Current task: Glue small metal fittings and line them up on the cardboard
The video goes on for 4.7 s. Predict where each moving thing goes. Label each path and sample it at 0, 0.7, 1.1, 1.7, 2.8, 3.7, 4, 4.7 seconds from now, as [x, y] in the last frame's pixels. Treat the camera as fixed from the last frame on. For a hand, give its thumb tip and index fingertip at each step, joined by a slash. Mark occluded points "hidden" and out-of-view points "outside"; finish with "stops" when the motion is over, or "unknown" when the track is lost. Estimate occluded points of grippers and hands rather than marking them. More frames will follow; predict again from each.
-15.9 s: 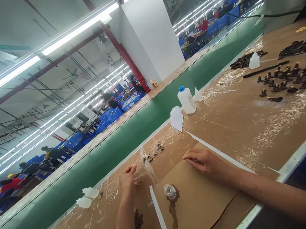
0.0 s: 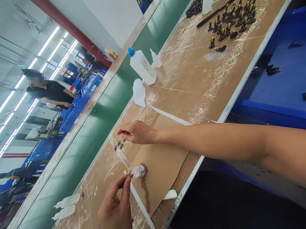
small brass metal fitting: [131, 175] [134, 170] [135, 169] [122, 220] outside outside outside [130, 222]
left hand: [127, 177]/[125, 177] [133, 171]/[131, 171] [134, 170]/[132, 171] [121, 222]/[117, 225] outside outside outside [130, 225]/[126, 228]
right hand: [123, 134]/[118, 136] [122, 134]/[117, 136] [122, 133]/[117, 136] [123, 135]/[118, 137] outside outside outside outside

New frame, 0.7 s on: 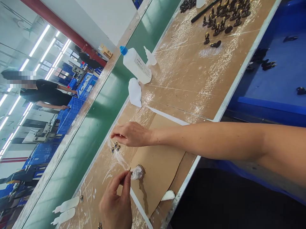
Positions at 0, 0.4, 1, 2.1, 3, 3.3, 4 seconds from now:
small brass metal fitting: [131, 172] [132, 171] [121, 223] outside outside outside [129, 224]
left hand: [130, 173]/[128, 173] [131, 172]/[129, 173] [119, 226]/[116, 228] outside outside outside [129, 227]/outside
right hand: [117, 136]/[112, 139] [117, 136]/[112, 138] [118, 137]/[113, 139] outside outside outside outside

